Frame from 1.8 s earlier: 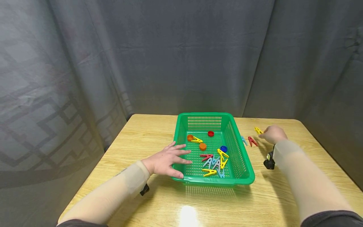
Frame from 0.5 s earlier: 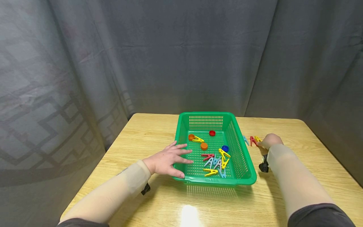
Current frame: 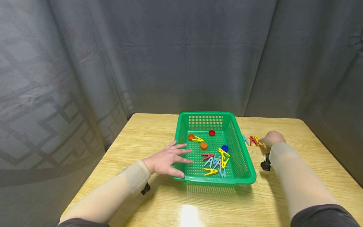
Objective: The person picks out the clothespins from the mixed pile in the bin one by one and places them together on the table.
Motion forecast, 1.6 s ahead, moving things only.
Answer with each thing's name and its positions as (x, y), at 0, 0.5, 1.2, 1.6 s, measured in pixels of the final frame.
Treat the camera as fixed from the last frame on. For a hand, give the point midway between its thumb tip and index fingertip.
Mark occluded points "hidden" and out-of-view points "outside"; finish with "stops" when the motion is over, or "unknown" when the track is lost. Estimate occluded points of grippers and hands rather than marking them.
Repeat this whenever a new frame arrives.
right hand: (267, 144) (264, 136) (253, 126) (246, 120)

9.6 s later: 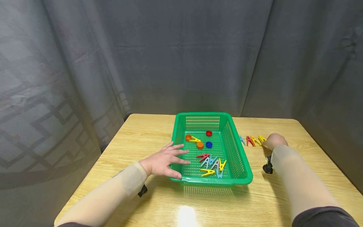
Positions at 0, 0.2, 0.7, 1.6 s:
right hand: (269, 146) (269, 146) (269, 146) (258, 120)

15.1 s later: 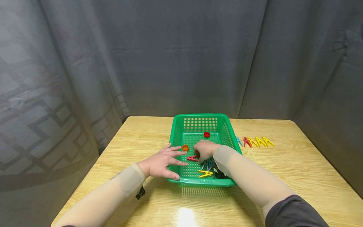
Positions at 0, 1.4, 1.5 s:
red clothespin: (193, 159) (190, 152) (190, 151)
right hand: (200, 162) (196, 156) (196, 154)

